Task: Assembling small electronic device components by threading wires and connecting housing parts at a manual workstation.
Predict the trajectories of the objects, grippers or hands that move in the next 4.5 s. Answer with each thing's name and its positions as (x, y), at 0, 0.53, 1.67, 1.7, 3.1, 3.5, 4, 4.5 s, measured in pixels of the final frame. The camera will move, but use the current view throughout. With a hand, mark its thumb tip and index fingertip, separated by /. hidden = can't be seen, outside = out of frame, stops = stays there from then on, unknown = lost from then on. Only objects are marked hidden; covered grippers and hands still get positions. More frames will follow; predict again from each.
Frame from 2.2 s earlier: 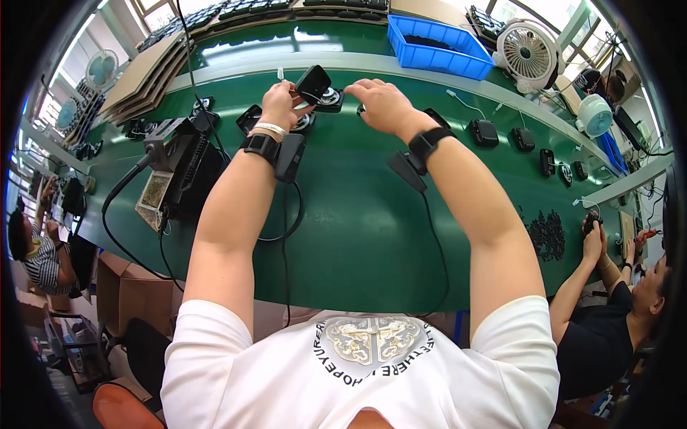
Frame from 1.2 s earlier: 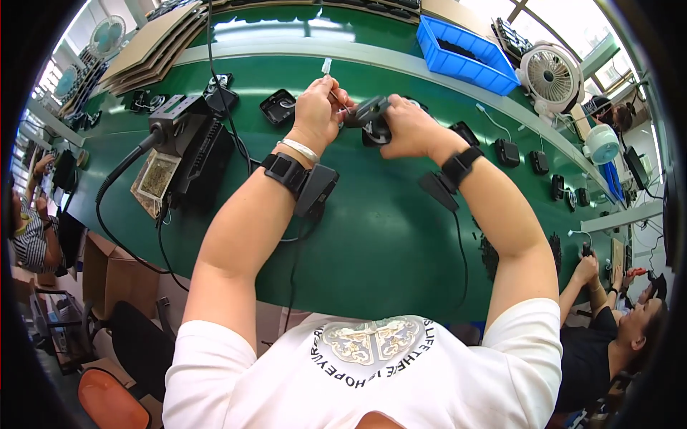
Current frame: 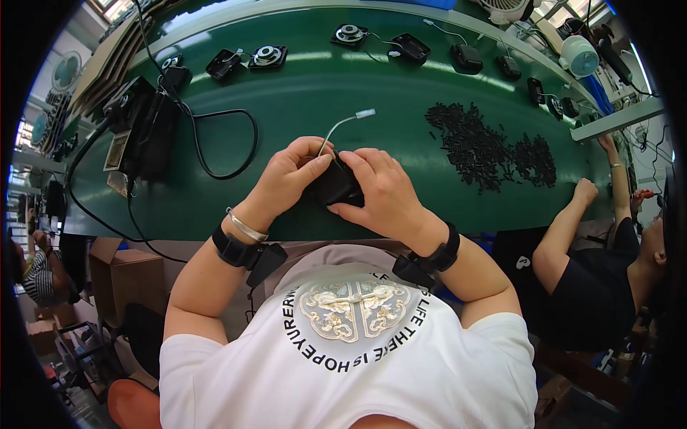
black plastic speaker housing with wire: (334, 180) (341, 180) (360, 176) (360, 176) (360, 186) (350, 186) (339, 200) (349, 192)
left hand: (325, 152)/(328, 152) (330, 148)/(323, 151) (343, 193)/(363, 139) (341, 193)/(364, 139) (341, 209)/(358, 156) (350, 215)/(356, 186) (344, 220)/(352, 192) (343, 221)/(355, 191)
right hand: (337, 205)/(346, 154) (336, 207)/(352, 153) (371, 196)/(369, 149) (371, 196)/(369, 150) (363, 207)/(367, 157) (352, 204)/(356, 159) (346, 172)/(345, 166) (428, 133)/(431, 126)

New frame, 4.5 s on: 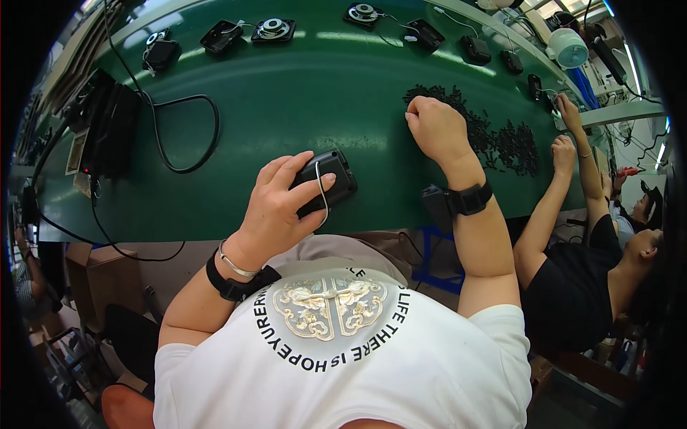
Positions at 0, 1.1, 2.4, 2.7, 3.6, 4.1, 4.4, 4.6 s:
right hand: (410, 116)/(413, 109) (341, 153)/(341, 149) (330, 153)/(329, 152) (314, 163)/(317, 157) (428, 133)/(431, 127) (370, 175)/(370, 173) (359, 184)/(361, 181) (355, 187)/(361, 181)

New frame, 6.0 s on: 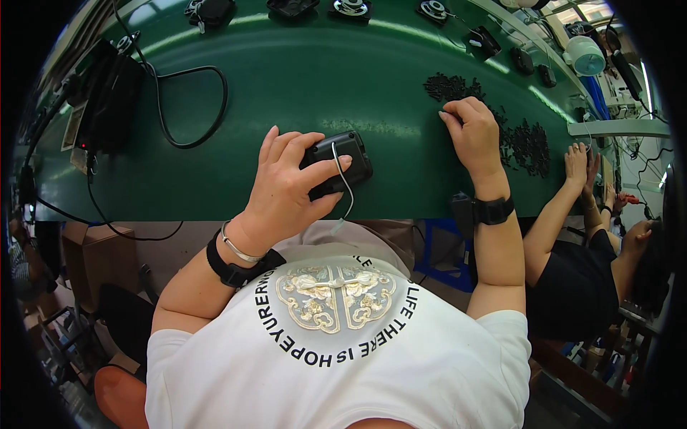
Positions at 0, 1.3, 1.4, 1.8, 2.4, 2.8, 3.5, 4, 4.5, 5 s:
black plastic speaker housing with wire: (337, 164) (330, 159) (336, 133) outside outside stops
black plastic speaker housing with wire: (292, 6) (292, 6) (292, 6) (292, 6) (292, 6) outside outside (184, 4) (197, 167) (243, 173)
silver speaker on black plate: (350, 8) (350, 8) (350, 8) (350, 8) (350, 8) (350, 8) (374, 23) (328, 100) (315, 143) (303, 136)
left hand: (329, 194)/(344, 165) (319, 183)/(337, 154) (313, 160)/(333, 124) outside (385, 12)/outside (375, 7)/outside (325, 22)/(322, 2) (255, 51)/(278, 21) (236, 134)/(246, 122) (247, 192)/(254, 174)
right hand: (442, 115)/(446, 108) (405, 108)/(399, 103) (399, 88)/(392, 86) (357, 109)/(355, 109) (360, 119)/(362, 117) (370, 119)/(369, 116) (376, 39)/(376, 11) (330, 123)/(346, 81) (316, 168)/(333, 122) (297, 221)/(287, 152)

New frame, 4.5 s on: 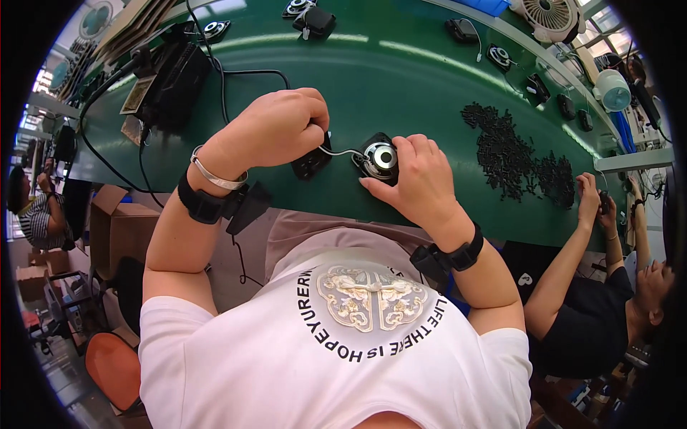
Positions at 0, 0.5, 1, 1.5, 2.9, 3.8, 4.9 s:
black plastic speaker housing with wire: (311, 157) (337, 172) (361, 192) (371, 144) (378, 162) (375, 162) (386, 188)
left hand: (313, 137)/(321, 128) (322, 191)/(325, 177) (361, 170)/(360, 180) (361, 142)/(346, 111) (371, 191)/(355, 114) (362, 190)/(366, 118) (377, 208)/(386, 176)
right hand: (374, 182)/(396, 143) (361, 226)/(365, 162) (384, 206)/(349, 146) (390, 168)/(360, 107) (388, 185)/(368, 133) (395, 190)/(376, 141) (378, 168)/(383, 152)

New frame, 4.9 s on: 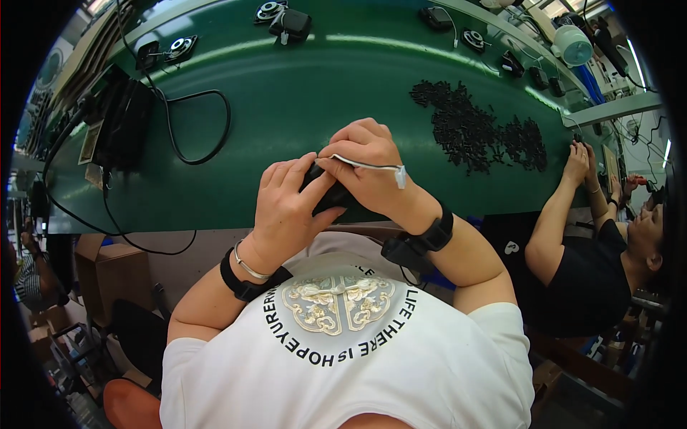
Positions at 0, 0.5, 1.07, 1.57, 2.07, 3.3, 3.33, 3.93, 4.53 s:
right hand: (324, 167)/(326, 150) (432, 121)/(435, 110) (432, 115)/(436, 110) (380, 145)/(382, 142) (350, 146)/(352, 141) (433, 123)/(435, 119) (431, 124)/(432, 121) (365, 185)/(371, 182) (427, 116)/(433, 115)

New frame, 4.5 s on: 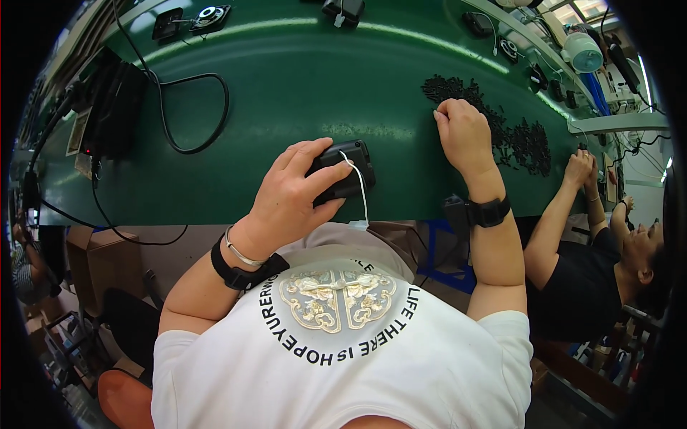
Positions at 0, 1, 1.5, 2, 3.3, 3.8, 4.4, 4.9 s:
black plastic speaker housing with wire: (341, 172) (339, 176) (343, 171) (343, 170) (346, 167) (336, 170) outside (298, 2)
left hand: (331, 197)/(345, 166) (334, 203)/(349, 173) (334, 200)/(348, 170) (333, 199)/(346, 170) (342, 193)/(353, 168) (331, 199)/(343, 170) (289, 15)/outside (295, 15)/outside
right hand: (436, 113)/(442, 112) (342, 142)/(349, 136) (438, 101)/(439, 94) (423, 102)/(426, 98) (346, 194)/(351, 188) (368, 149)/(384, 146) (360, 98)/(366, 107) (345, 120)/(352, 123)

